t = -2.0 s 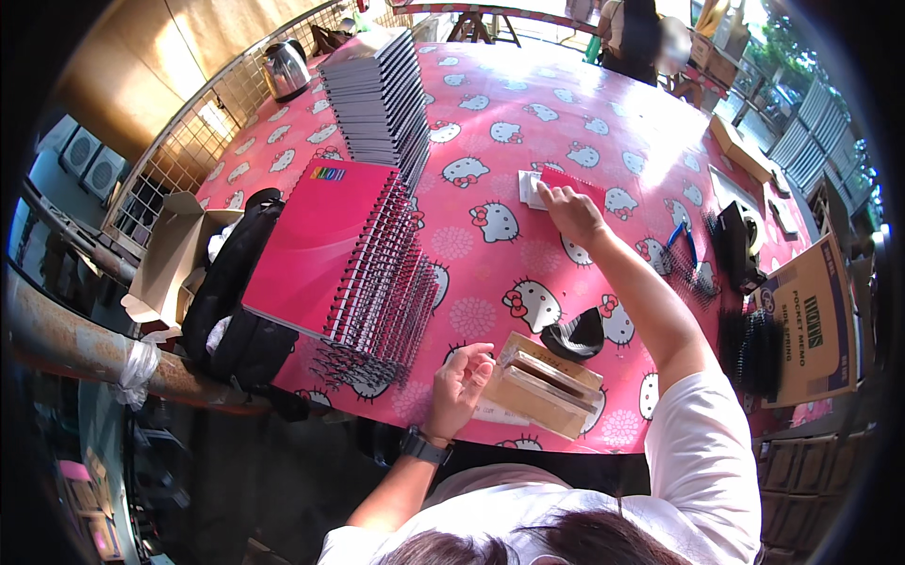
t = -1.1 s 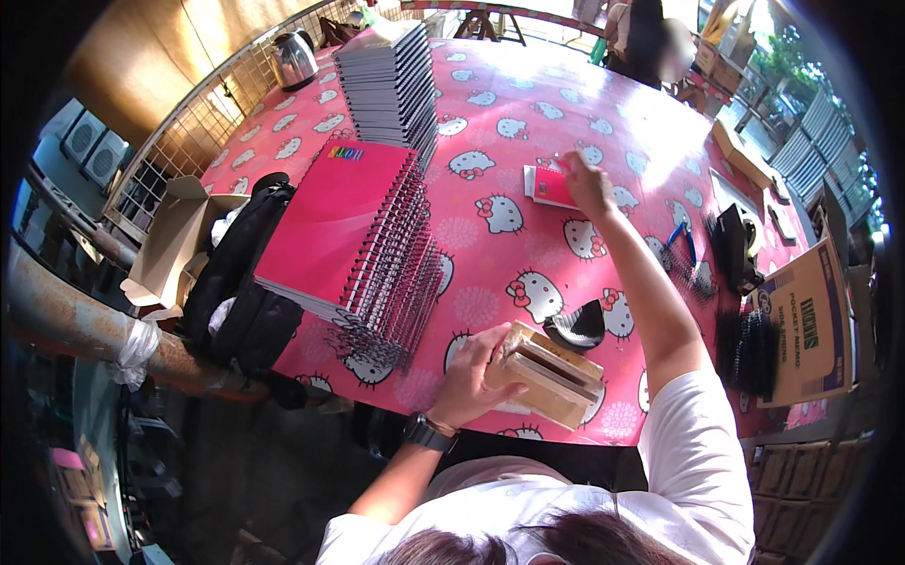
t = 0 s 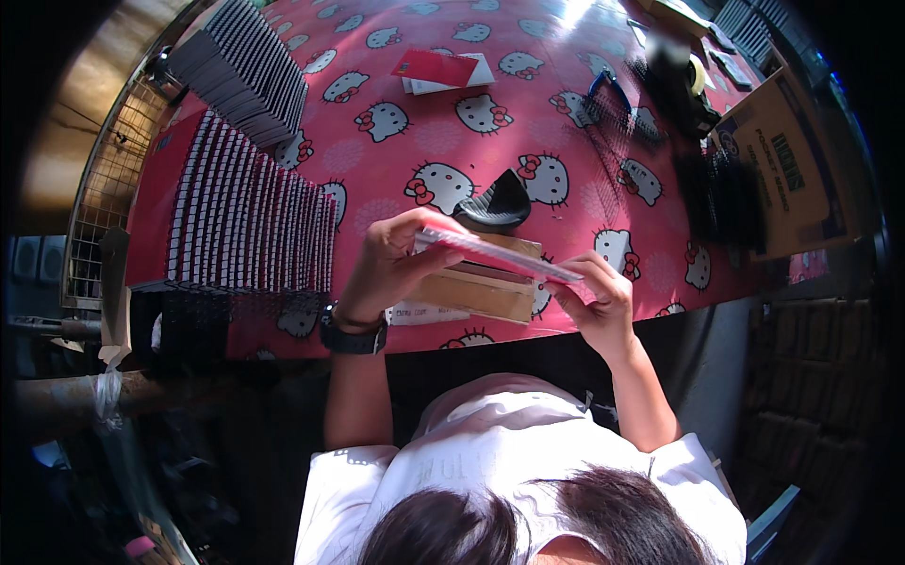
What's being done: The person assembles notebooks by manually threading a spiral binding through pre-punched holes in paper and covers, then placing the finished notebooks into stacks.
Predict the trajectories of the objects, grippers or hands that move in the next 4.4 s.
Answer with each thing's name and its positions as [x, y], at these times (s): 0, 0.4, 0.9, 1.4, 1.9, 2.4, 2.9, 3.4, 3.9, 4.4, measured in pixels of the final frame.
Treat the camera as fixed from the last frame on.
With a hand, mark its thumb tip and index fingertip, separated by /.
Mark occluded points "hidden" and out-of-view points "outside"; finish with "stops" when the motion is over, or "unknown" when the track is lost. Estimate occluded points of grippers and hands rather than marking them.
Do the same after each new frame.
red-covered pocket notebook: [498, 254] [462, 254] [458, 249] [470, 252] [461, 248] [462, 250] [463, 253] [460, 255] [457, 251] [453, 248]
curved black rubber piece: [495, 205] [495, 205] [495, 205] [495, 205] [495, 205] [495, 205] [490, 199] [535, 197] [521, 248] [502, 248]
slotted wooden holder: [474, 281] [474, 281] [474, 281] [474, 281] [474, 281] [458, 266] stops
black spiral coil: hidden hidden [603, 196] [579, 217] [561, 284] [550, 295] [554, 288] [570, 290] [560, 279] [543, 275]
left hand: [454, 260]/[459, 230] [429, 232]/[426, 205] [418, 229]/[397, 197] [487, 262]/[479, 224] [496, 266]/[502, 250] [512, 273]/[518, 254] [520, 278]/[520, 260] [521, 279]/[517, 247] [454, 257]/[402, 215] [452, 254]/[389, 210]
right hand: [548, 288]/[553, 270] [501, 253]/[492, 231] [584, 145]/[591, 135] [585, 210]/[571, 179] [544, 281]/[527, 253] [535, 282]/[533, 245] [491, 221]/[512, 168] [553, 221]/[537, 196] [564, 258]/[531, 238] [547, 251]/[514, 238]

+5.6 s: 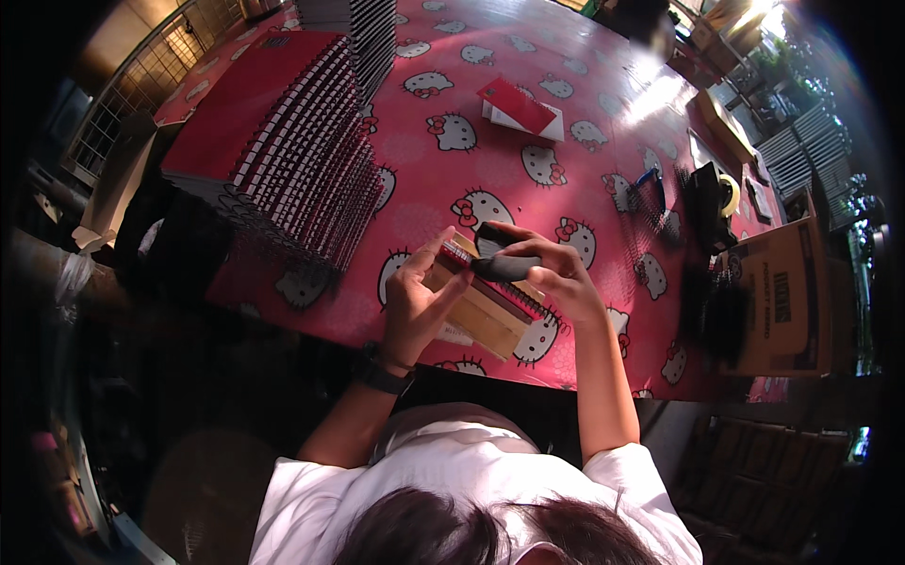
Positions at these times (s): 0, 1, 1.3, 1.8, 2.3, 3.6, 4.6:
red-covered pocket notebook: [492, 281] [503, 293] [508, 257] [235, 99] stops
red-covered pocket notebook: [518, 106] [518, 106] [518, 106] [518, 106] [518, 106] [519, 100] [532, 288]
curved black rubber piece: [502, 256] [529, 240] stops
black spiral coil: [515, 294] [509, 265] [505, 249] [191, 104] [196, 106] [196, 106] hidden
left hand: [467, 273]/[450, 231] [508, 282]/[506, 268] [505, 270]/[493, 200] [197, 124]/[178, 104] [114, 220]/[107, 168] [417, 271]/[420, 247] [485, 267]/[496, 251]
right hand: [514, 273]/[497, 251] [525, 285]/[526, 272] [529, 267]/[533, 237] [322, 36]/[336, 11] [393, 68]/[397, 53] [530, 103]/[532, 88] [549, 325]/[574, 291]

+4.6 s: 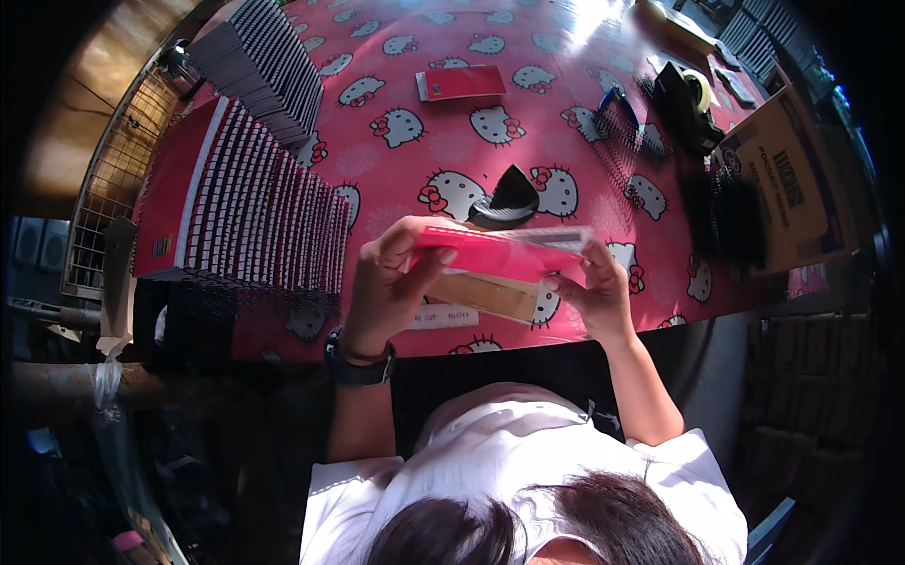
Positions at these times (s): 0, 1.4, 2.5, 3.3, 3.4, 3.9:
red-covered pocket notebook: [501, 253] [474, 254] [473, 253] [471, 256] [469, 258] [464, 258]
curved black rubber piece: [506, 201] [506, 201] [506, 201] [508, 204] [521, 204] [534, 239]
slotted wooden holder: [481, 287] [481, 287] [468, 272] stops
black spiral coil: hidden [614, 207] [559, 284] [562, 292] stops
left hand: [450, 248]/[456, 229] [440, 235]/[420, 205] [516, 280]/[520, 257] [526, 286]/[526, 259] [529, 287]/[526, 257] [461, 267]/[418, 212]
right hand: [545, 281]/[557, 240] [599, 162]/[600, 149] [561, 285]/[537, 264] [504, 234]/[505, 194] [522, 235]/[519, 199] [552, 271]/[534, 239]

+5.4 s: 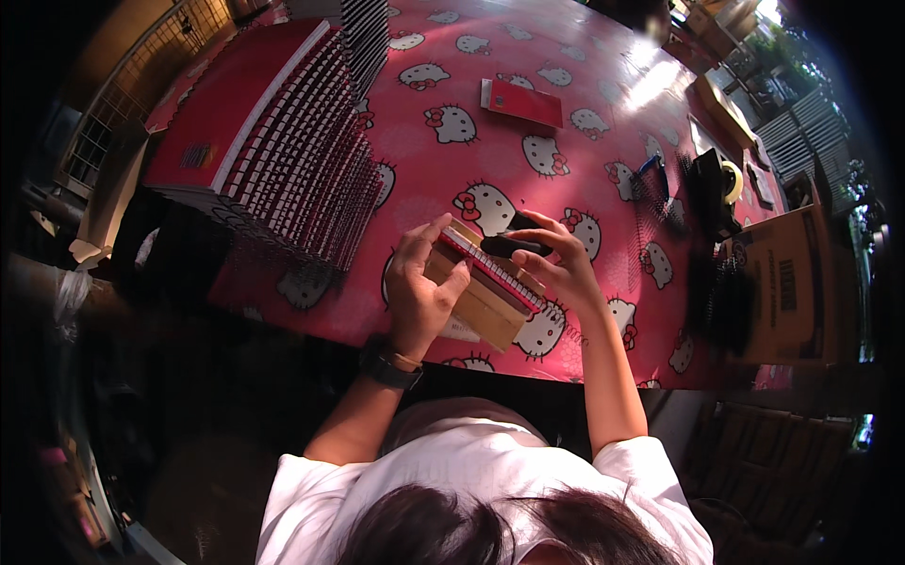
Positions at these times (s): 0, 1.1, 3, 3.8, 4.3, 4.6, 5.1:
red-covered pocket notebook: [491, 271] [496, 269] [496, 273] [256, 96] [245, 123] stops
black spiral coil: [523, 295] [500, 263] hidden [317, 94] [288, 128] stops
left hand: [458, 265]/[448, 216] [449, 243]/[449, 217] [502, 260]/[503, 257] [158, 121]/[186, 96] [168, 461]/[175, 401] [424, 288]/[429, 275] [409, 267]/[412, 245]
right hand: [520, 268]/[507, 241] [543, 265]/[506, 235] [519, 266]/[521, 250] [317, 23]/[314, 22] [494, 96]/[495, 79] [511, 120]/[513, 108] [518, 106]/[502, 93]

